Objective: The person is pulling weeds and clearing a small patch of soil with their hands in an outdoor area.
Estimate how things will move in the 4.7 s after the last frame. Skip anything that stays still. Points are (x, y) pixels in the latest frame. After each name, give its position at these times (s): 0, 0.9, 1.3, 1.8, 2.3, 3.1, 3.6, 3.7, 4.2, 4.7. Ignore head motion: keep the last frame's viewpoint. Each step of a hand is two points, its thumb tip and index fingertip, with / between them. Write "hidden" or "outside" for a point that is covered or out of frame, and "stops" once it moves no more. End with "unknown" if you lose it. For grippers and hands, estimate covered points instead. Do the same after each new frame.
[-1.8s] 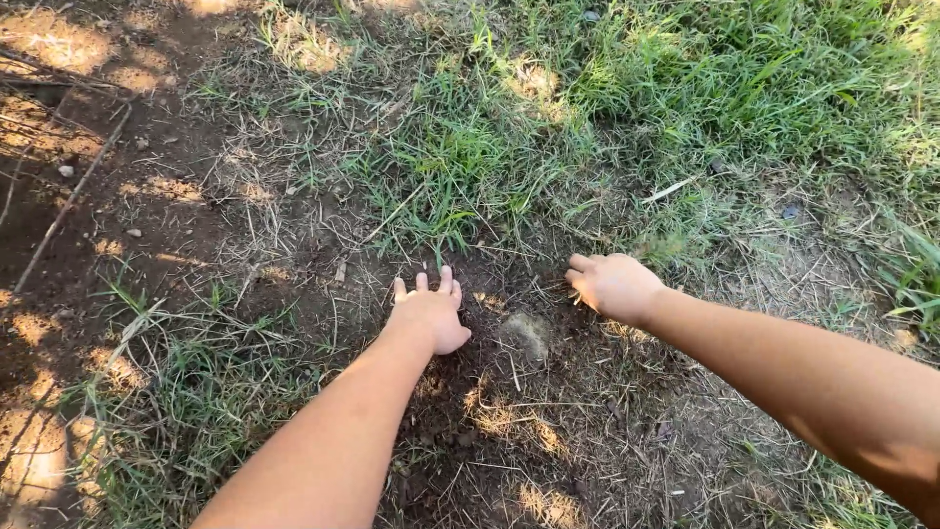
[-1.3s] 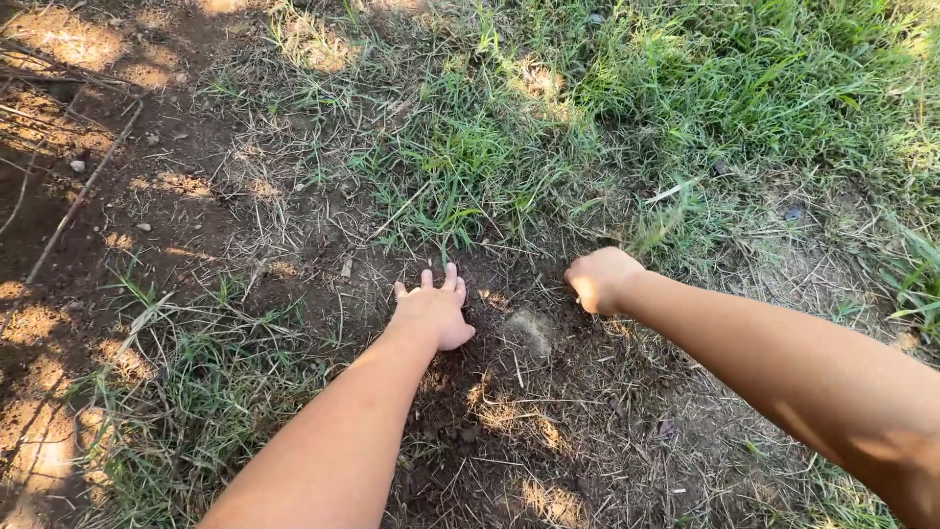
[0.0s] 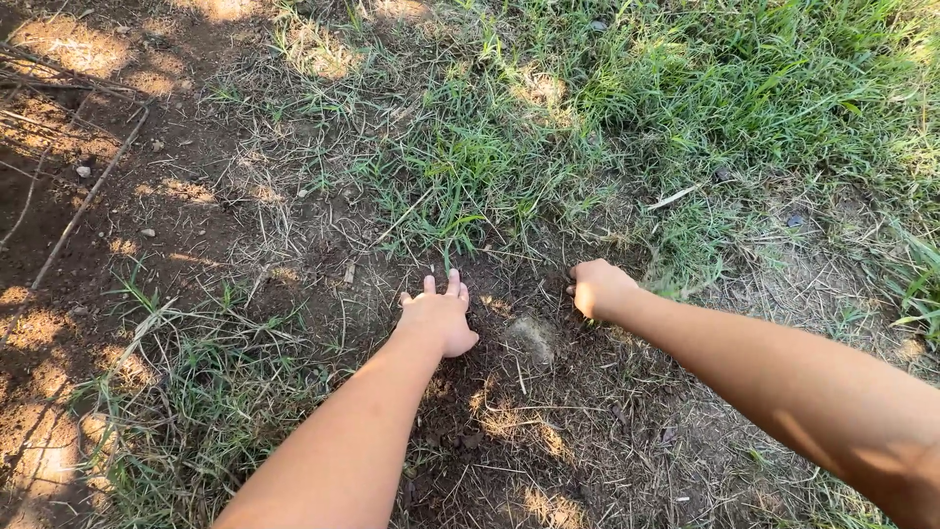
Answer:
grass weed clump with soil: (661, 273) (580, 235) (592, 250) (593, 243) (490, 329) (326, 284) (290, 371) (294, 364) hidden hidden
left hand: (470, 339)/(462, 282) (470, 340)/(463, 284) (521, 305)/(545, 236) (571, 262)/(584, 259) (459, 340)/(476, 336) (350, 302)/(361, 251) (279, 396)/(284, 342) (281, 398)/(281, 335) (372, 345)/(368, 298) (377, 333)/(374, 277)
right hand: (581, 291)/(577, 284) (558, 286)/(571, 289) (582, 296)/(594, 297) (581, 284)/(606, 297) (493, 353)/(506, 356) (337, 235)/(317, 236) (438, 292)/(450, 298) (465, 286)/(472, 284) (524, 314)/(504, 307) (421, 278)/(421, 254)

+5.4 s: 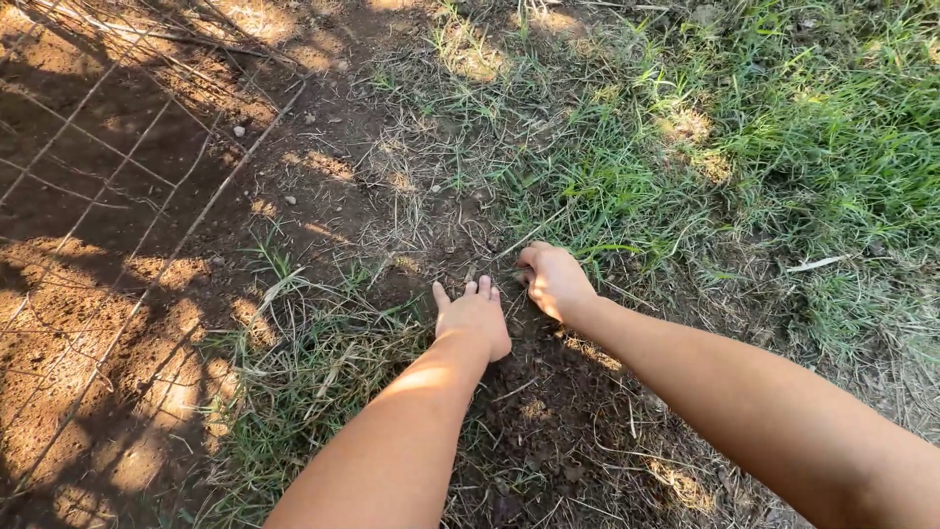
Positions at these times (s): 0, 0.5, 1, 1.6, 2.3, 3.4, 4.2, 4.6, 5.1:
right hand: (521, 273)/(522, 268) (540, 285)/(533, 275) (527, 281)/(532, 270) (526, 279)/(525, 264) (527, 277)/(530, 275) (546, 283)/(514, 249) (539, 270)/(519, 258) (534, 274)/(522, 257) (558, 246)/(551, 241)

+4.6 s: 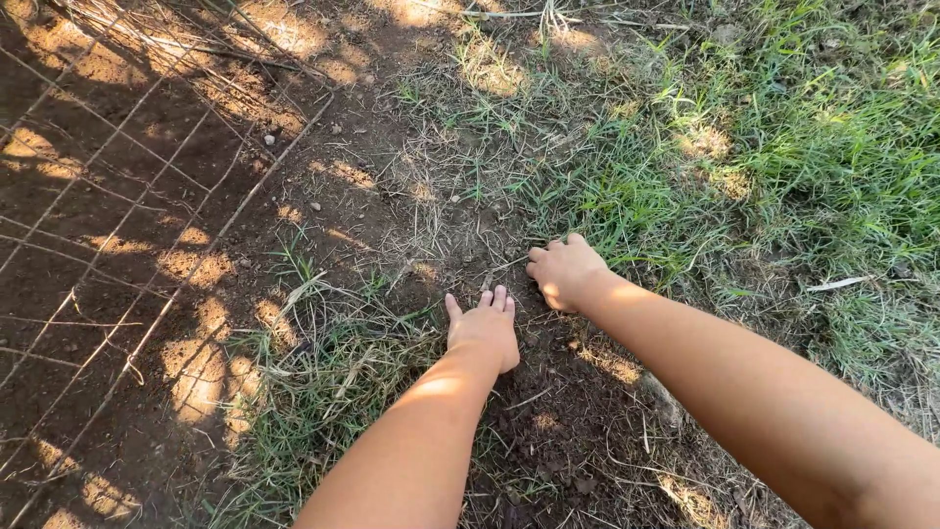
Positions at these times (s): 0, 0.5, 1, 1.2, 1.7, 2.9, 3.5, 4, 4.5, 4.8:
green grass weed tuft: (555, 231) (563, 222) (655, 195) (749, 232) (694, 343) (492, 326) (411, 323) hidden hidden hidden
left hand: (496, 345)/(507, 295) (493, 341)/(503, 295) (500, 344)/(509, 300) (505, 340)/(503, 298) (636, 391)/(662, 287) (450, 352)/(433, 318) (489, 383)/(456, 338) (549, 370)/(541, 305) (555, 354)/(540, 296) (554, 356)/(541, 306)
right hand: (554, 292)/(541, 274) (579, 265)/(571, 260) (694, 185)/(694, 186) (795, 224)/(790, 231) (712, 375)/(728, 390) (655, 322)/(641, 303) (671, 340)/(672, 332) (695, 352)/(685, 329) (649, 344)/(642, 311) (659, 335)/(656, 326)

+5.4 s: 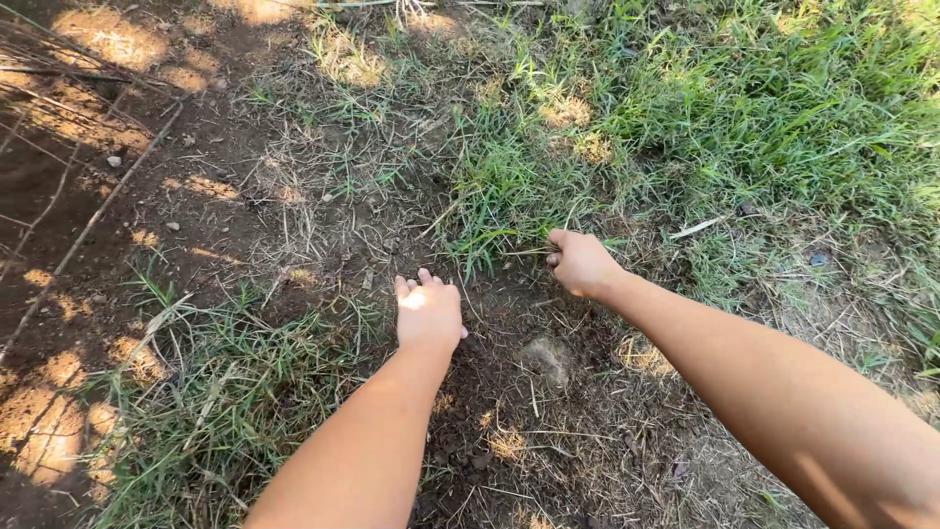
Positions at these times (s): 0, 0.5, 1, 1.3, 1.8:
small bunch of dry weed stems and roots: (545, 254) (616, 293) (571, 266) (571, 259) (527, 321)
right hand: (556, 257)/(555, 252) (633, 294)/(630, 300) (552, 279)/(560, 247) (568, 266)/(565, 255) (532, 324)/(528, 327)

